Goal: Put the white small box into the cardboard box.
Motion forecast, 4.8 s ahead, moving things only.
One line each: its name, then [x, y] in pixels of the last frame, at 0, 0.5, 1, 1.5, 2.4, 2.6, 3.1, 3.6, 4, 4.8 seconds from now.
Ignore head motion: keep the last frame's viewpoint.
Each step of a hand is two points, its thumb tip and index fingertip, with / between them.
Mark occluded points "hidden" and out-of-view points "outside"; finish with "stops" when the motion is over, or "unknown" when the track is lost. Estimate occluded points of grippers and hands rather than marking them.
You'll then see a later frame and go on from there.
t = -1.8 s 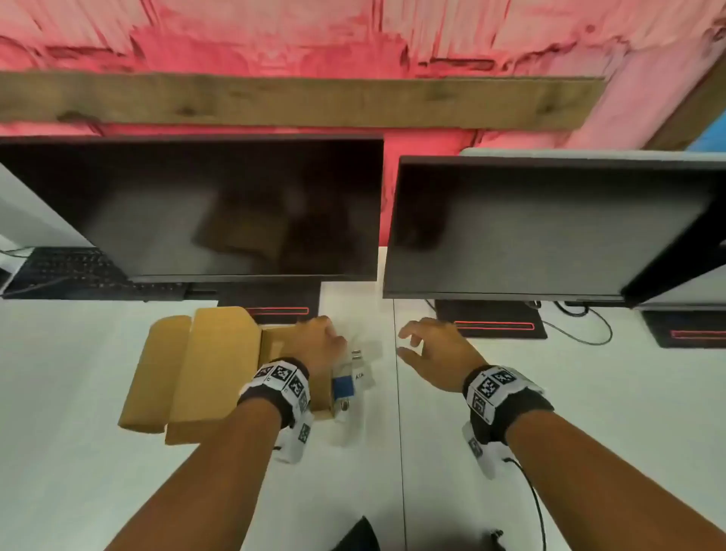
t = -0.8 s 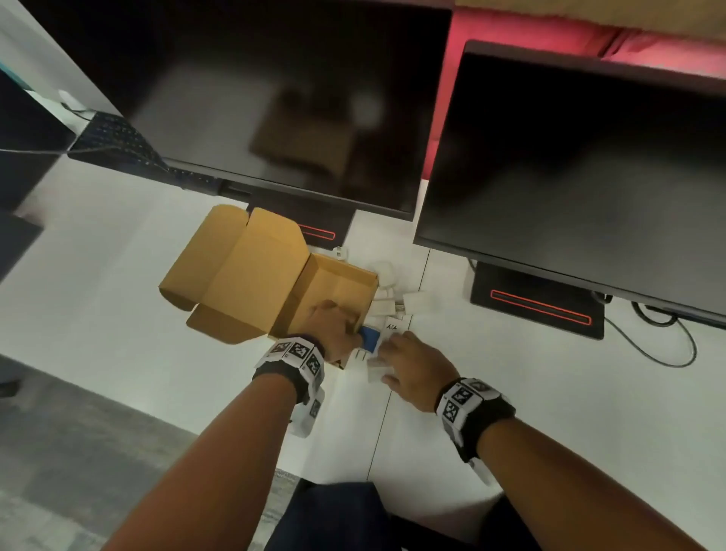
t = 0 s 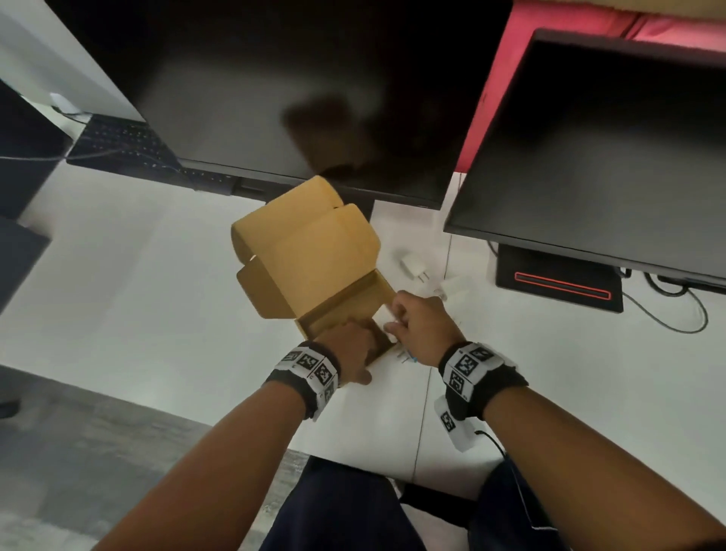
cardboard box with hinged lid: [320, 267] [328, 278] [387, 277] [390, 272] [348, 258] [348, 257] [365, 257] [365, 255] [353, 249] [348, 249]
white charger block: [385, 319] [368, 327] [353, 333] [344, 307] [318, 280] stops
white charger block: [454, 287] [454, 287] hidden hidden [450, 288] [458, 293] [379, 305] [354, 292] [349, 287] [349, 287]
white charger block: [413, 266] [413, 266] [413, 266] [413, 266] [413, 266] [413, 266] hidden hidden hidden [429, 283]
left hand: [369, 374]/[360, 363] [312, 334]/[292, 337] [345, 301]/[347, 292] [359, 304]/[359, 303] [319, 296]/[313, 286] [321, 296]/[315, 291] [335, 296]/[335, 294] [341, 293]/[340, 289] [348, 282]/[334, 291] [337, 284]/[319, 279]
right hand: [386, 324]/[401, 319] [382, 338]/[385, 334] [369, 337]/[377, 334] [369, 330]/[361, 321] [461, 307]/[447, 276] [464, 305]/[457, 281] [374, 323]/[373, 289] [367, 302]/[358, 295] [388, 279]/[384, 270] [423, 287]/[432, 286]

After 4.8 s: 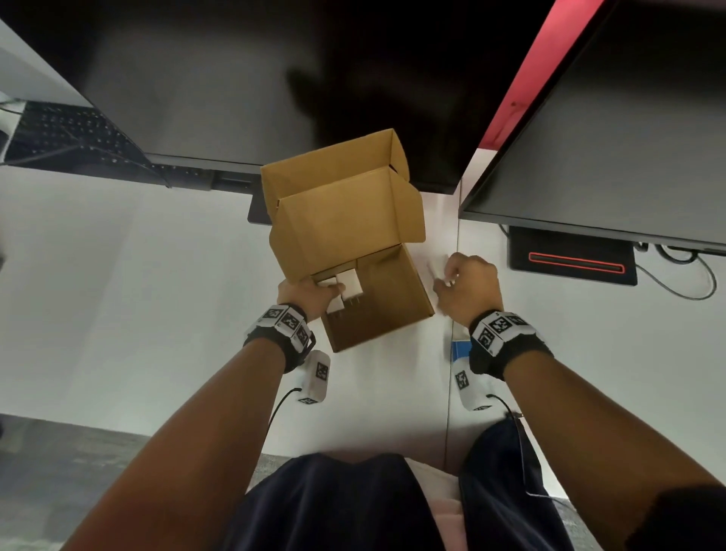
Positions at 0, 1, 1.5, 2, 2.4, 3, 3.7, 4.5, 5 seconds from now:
cardboard box with hinged lid: [349, 242] [353, 245] [356, 242] [361, 241] stops
white charger block: [441, 273] [371, 283] [382, 284] stops
white charger with black lettering: [474, 324] [474, 324] [484, 311] [478, 320] [486, 318] [409, 288] [400, 282] stops
left hand: [342, 282]/[321, 276] [348, 281]/[322, 281] [355, 284]/[329, 287] [367, 286]/[322, 277] [366, 287]/[324, 276] [365, 286]/[323, 275] [363, 286]/[324, 274] [342, 292]/[336, 278] [338, 298]/[335, 280]
right hand: [437, 279]/[446, 277] [380, 299]/[379, 289] [475, 316]/[474, 301] [470, 334]/[482, 302] [476, 328]/[493, 313] [406, 293]/[408, 271] [405, 301]/[407, 296] [465, 301]/[457, 279] [468, 316]/[460, 303]

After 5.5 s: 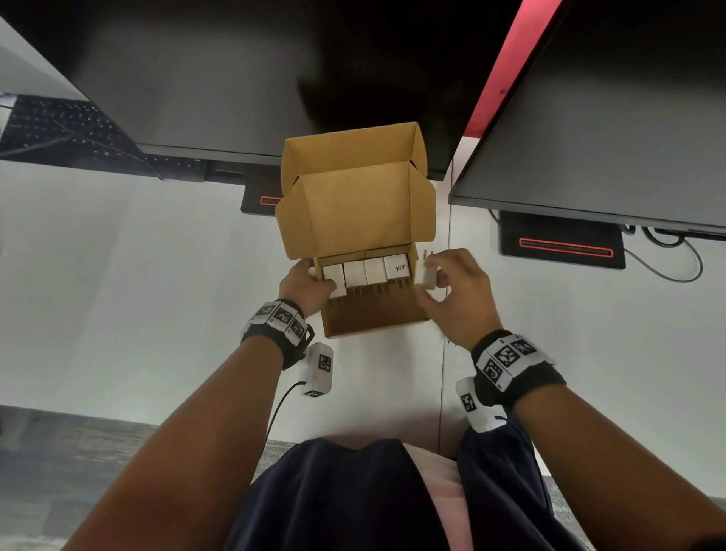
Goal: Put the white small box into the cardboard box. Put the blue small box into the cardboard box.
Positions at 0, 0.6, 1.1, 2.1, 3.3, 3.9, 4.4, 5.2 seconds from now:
cream-white charger block: [430, 274] [403, 298] [400, 298] [348, 298] stops
blue charger block: hidden hidden hidden [454, 324] [389, 296] [385, 305] stops
right hand: [417, 288]/[421, 268] [401, 306]/[410, 299] [408, 301]/[412, 301] [456, 303]/[453, 291] [387, 303]/[382, 294] [381, 315]/[384, 309] [384, 308]/[388, 308] [387, 303]/[389, 305]

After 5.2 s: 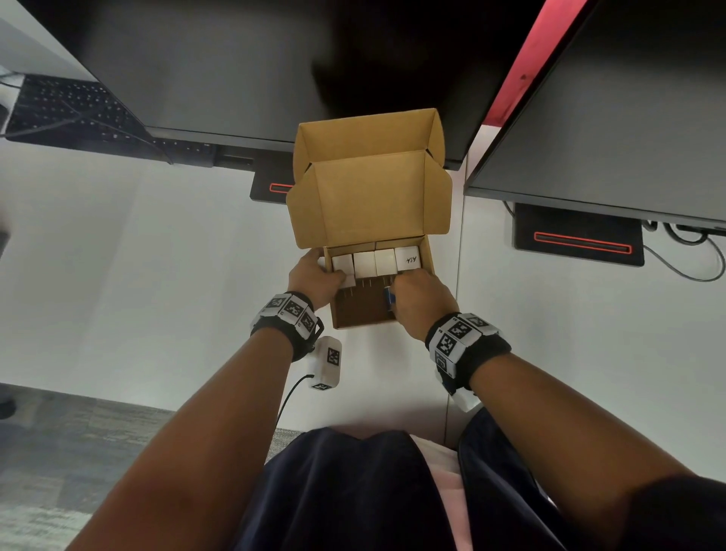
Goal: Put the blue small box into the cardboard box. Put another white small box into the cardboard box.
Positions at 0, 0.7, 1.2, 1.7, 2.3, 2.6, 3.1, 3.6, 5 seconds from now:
cardboard box with hinged lid: [371, 219] [371, 219] [370, 219] [300, 224] [281, 224] [294, 223] [330, 222] stops
blue charger block: [390, 298] [398, 299] [341, 305] stops
small white cube charger: hidden hidden hidden [380, 211] [376, 210] [373, 236] [368, 288] [349, 291] [353, 297]
left hand: [340, 272]/[334, 255] [342, 270]/[335, 258] [339, 267]/[338, 255] [273, 277]/[284, 272] [264, 280]/[270, 277] [286, 276]/[277, 270] [315, 272]/[306, 266] stops
right hand: [397, 295]/[398, 297] [401, 287]/[405, 294] [448, 342]/[452, 310] [434, 295]/[438, 275] [383, 247]/[367, 220] [411, 270]/[409, 268] [367, 296]/[356, 277] [346, 299]/[346, 288] [357, 307]/[355, 295]

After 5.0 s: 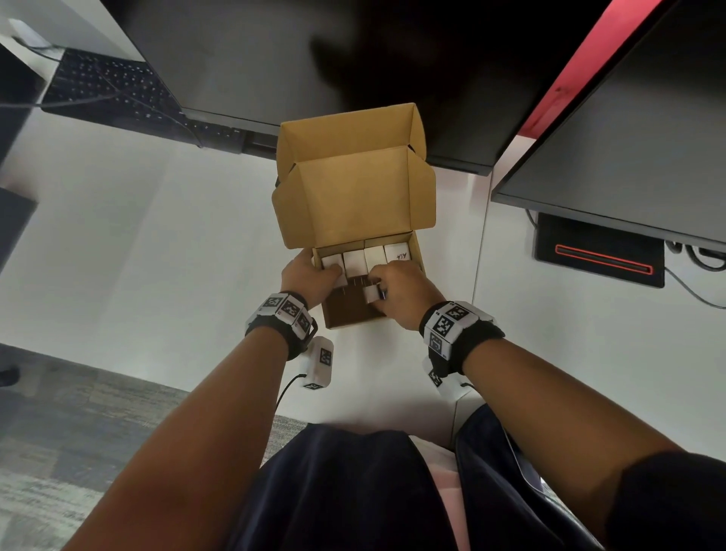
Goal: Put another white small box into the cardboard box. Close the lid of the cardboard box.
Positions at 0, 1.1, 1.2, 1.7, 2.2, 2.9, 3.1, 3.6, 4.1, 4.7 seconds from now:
cardboard box with hinged lid: [357, 216] [358, 217] [357, 217] [359, 217] [380, 296] [385, 298] [385, 299] [386, 297] [386, 285] [386, 284]
left hand: [334, 263]/[328, 257] [343, 266]/[336, 254] [343, 268]/[336, 252] [278, 238]/[298, 227] [336, 278]/[324, 266] [354, 314]/[338, 313] [354, 316]/[339, 312] [354, 314]/[347, 300] [346, 317]/[343, 279] [343, 312]/[341, 285]
right hand: [374, 303]/[373, 291] [368, 298]/[382, 296] [369, 291]/[384, 295] [464, 181]/[433, 189] [417, 277]/[420, 264] [429, 319]/[433, 321] [431, 318]/[434, 320] [433, 315]/[432, 317] [430, 319]/[430, 315] [431, 318]/[431, 311]

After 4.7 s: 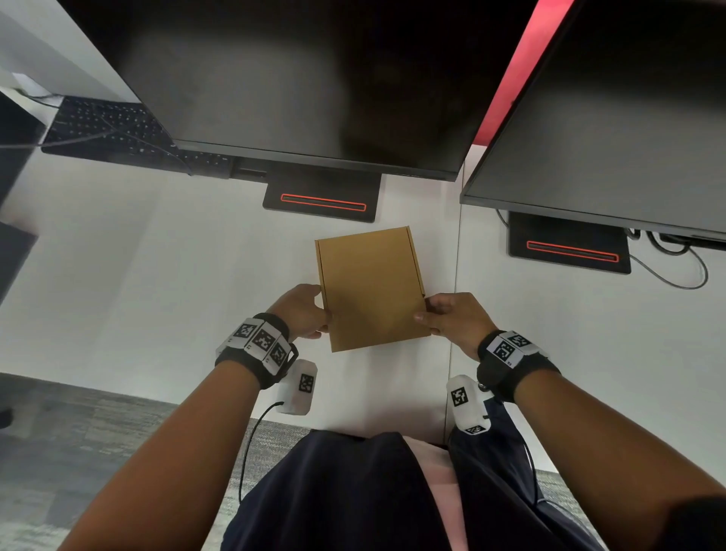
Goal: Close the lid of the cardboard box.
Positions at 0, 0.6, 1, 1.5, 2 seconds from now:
cardboard box with hinged lid: [372, 289] [374, 282] [376, 275] [393, 267] [454, 271]
left hand: [332, 317]/[329, 293] [335, 305]/[341, 255] [341, 303]/[343, 255] [354, 306]/[369, 256] [417, 308]/[429, 259]
right hand: [415, 316]/[414, 309] [416, 313]/[416, 300] [419, 309]/[428, 282] [433, 308]/[424, 282] [493, 316]/[486, 288]

